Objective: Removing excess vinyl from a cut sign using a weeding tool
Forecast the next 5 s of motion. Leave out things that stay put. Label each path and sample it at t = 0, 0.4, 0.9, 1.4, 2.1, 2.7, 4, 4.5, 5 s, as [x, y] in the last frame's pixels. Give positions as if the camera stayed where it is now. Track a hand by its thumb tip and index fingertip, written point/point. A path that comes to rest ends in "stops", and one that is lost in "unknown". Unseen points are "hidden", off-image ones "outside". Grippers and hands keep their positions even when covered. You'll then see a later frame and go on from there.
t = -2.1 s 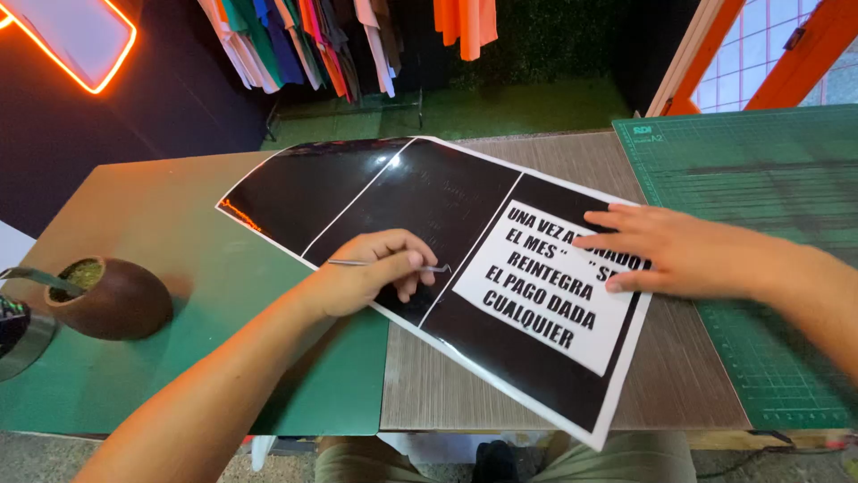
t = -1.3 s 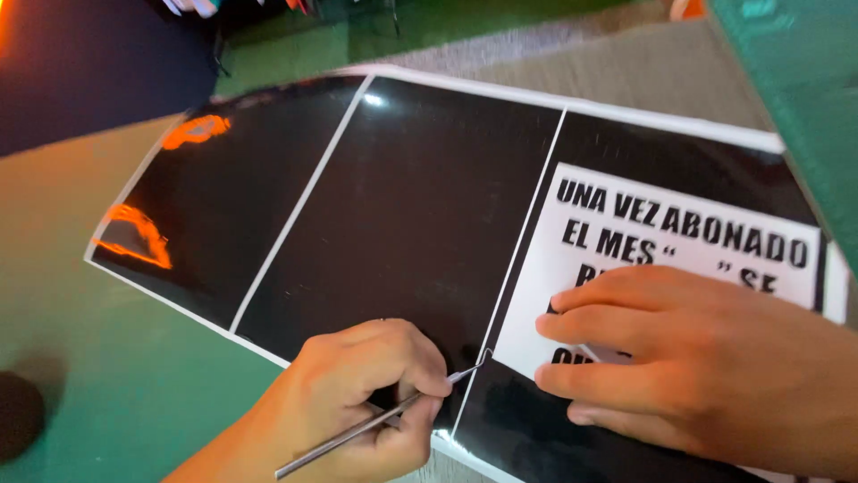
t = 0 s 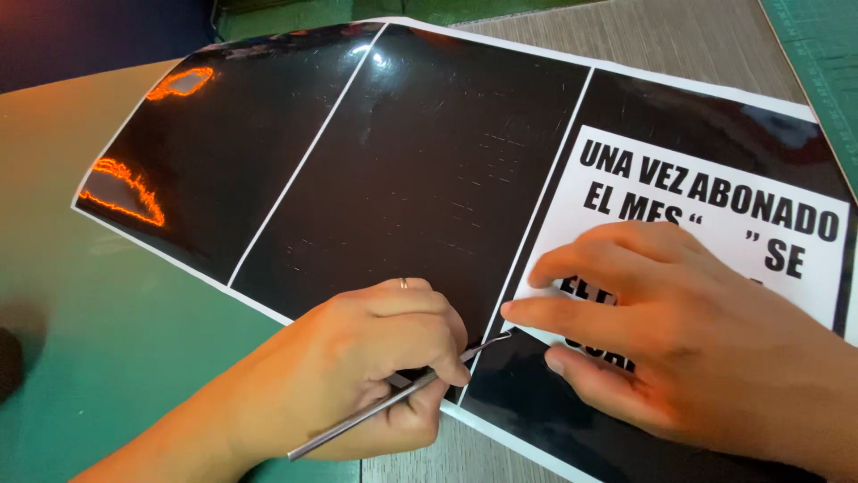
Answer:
metal weeding hook: [402, 393] [400, 406] [410, 400] [412, 399] [431, 407] [432, 405] [434, 407] [432, 406] [427, 402]
strip of excess black vinyl: [623, 436] [623, 436] [623, 436] [623, 436] [623, 436] [623, 436] [623, 436] [623, 436] [645, 446]
left hand: [433, 360]/[455, 386] [425, 383]/[460, 408] [437, 371]/[471, 396] [427, 379]/[470, 398] [467, 397]/[492, 404] [463, 390]/[493, 402] [466, 396]/[496, 406] [462, 387]/[493, 401] [451, 388]/[486, 404]
right hand: [551, 358]/[511, 322] [548, 349]/[509, 338] [528, 346]/[521, 337] [528, 348]/[519, 351] [606, 328]/[520, 350] [548, 355]/[525, 355] [579, 336]/[520, 347] [601, 331]/[520, 342] [541, 346]/[522, 349]

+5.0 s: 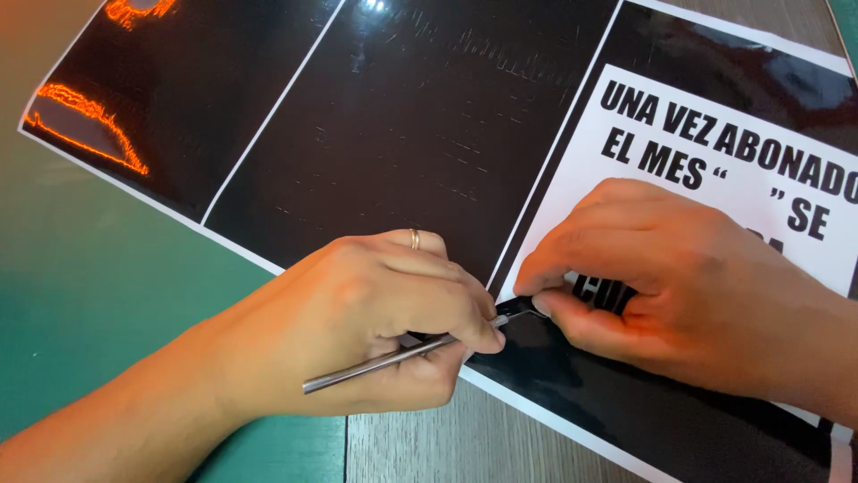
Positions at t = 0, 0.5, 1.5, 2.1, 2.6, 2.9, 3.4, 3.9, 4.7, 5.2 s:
metal weeding hook: [422, 349] [424, 350] [427, 327] [464, 327] [451, 334] [432, 335] [403, 341] [426, 346] [430, 346] [402, 334]
strip of excess black vinyl: [643, 402] [648, 404] [544, 344] [604, 334] stops
left hand: [448, 336]/[487, 353] [449, 343]/[491, 354] [475, 308]/[465, 329] [490, 322]/[479, 328] [480, 329]/[466, 338] [454, 311]/[471, 317] [440, 326]/[466, 314] [464, 323]/[462, 339] [481, 326]/[466, 349] [437, 324]/[461, 321]
right hand: [546, 298]/[525, 300] [549, 304]/[522, 300] [550, 357]/[531, 308] [554, 352]/[525, 293] [549, 356]/[526, 291] [549, 355]/[527, 285] stops

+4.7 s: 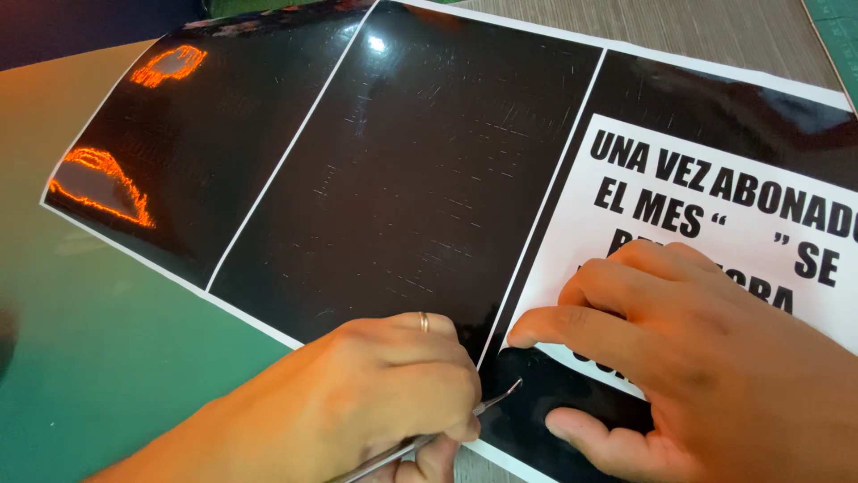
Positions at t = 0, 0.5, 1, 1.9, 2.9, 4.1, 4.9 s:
metal weeding hook: [418, 441] [394, 418] [403, 413] [400, 448] [407, 424] [409, 429] [408, 437]
left hand: [470, 418]/[456, 442] [431, 402]/[453, 404] [447, 410]/[459, 413] [439, 421]/[466, 448] [434, 404]/[465, 414] [443, 409]/[473, 414] [440, 404]/[470, 421]

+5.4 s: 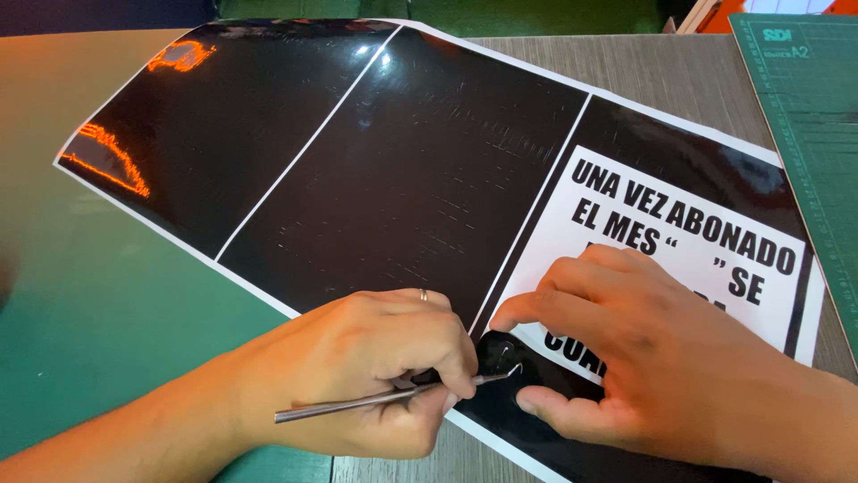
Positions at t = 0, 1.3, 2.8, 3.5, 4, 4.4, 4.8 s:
metal weeding hook: [399, 394] [344, 370] [373, 382] [391, 366] [402, 372] [493, 409] [488, 402]
strip of excess black vinyl: [570, 385] [538, 422] [542, 417] [527, 396] [524, 392] [552, 405] [552, 405]
left hand: [432, 383]/[459, 392] [364, 400]/[388, 408] [398, 390]/[438, 401] [435, 375]/[444, 372] [453, 372]/[457, 370] [479, 421]/[450, 437] [481, 421]/[460, 429]
right hand: [526, 407]/[501, 330] [521, 385]/[528, 385] [574, 380]/[523, 375] [571, 427]/[535, 409] [583, 438]/[539, 399] [608, 367]/[523, 337] [561, 343]/[523, 335]

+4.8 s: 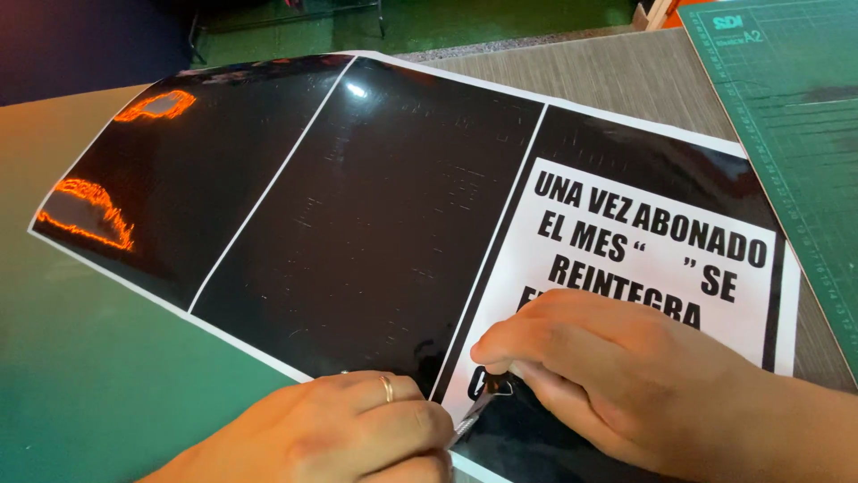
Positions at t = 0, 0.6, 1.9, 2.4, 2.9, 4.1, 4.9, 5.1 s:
metal weeding hook: [453, 439] [454, 437] [404, 415] [393, 418] [373, 432] [347, 437] [344, 431] [386, 419]
strip of excess black vinyl: [526, 429] [526, 429] hidden hidden [543, 420] [521, 441] [513, 450] [518, 421]
left hand: [443, 463]/[429, 469] [451, 465]/outside [449, 411]/[437, 415] [435, 411]/[400, 430] [425, 422]/[411, 432] [372, 422]/[403, 445] [389, 434]/[403, 442] [428, 420]/[447, 419]
right hand: [524, 368]/[484, 365] [514, 376]/[470, 353] unknown

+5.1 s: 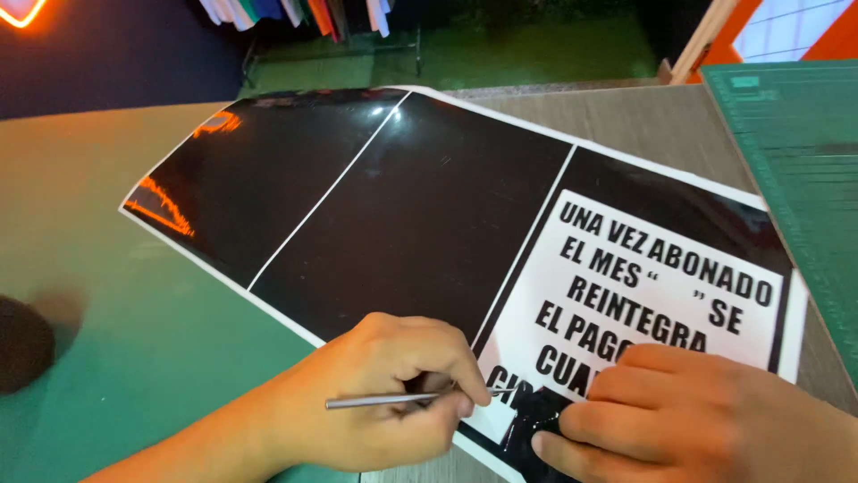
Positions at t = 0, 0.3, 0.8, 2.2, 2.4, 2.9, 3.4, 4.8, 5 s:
metal weeding hook: [422, 397] [452, 408] [497, 385] [466, 402] [445, 408] [463, 409] [451, 413] [442, 422] [412, 417]
left hand: [459, 404]/[477, 403] [481, 417]/[475, 411] [493, 387]/[467, 421] [497, 410]/[479, 413] [484, 405]/[477, 407] [487, 411]/[455, 426] [488, 411]/[474, 419] [484, 419]/[470, 425] [471, 405]/[468, 416]
right hand: [585, 455]/[538, 441] [547, 447]/[547, 431] [578, 448]/[566, 448] [551, 461]/[557, 450] [544, 458]/[564, 443] [566, 464]/[560, 443] [572, 441]/[545, 428] [571, 455]/[533, 438] [605, 472]/[564, 454]

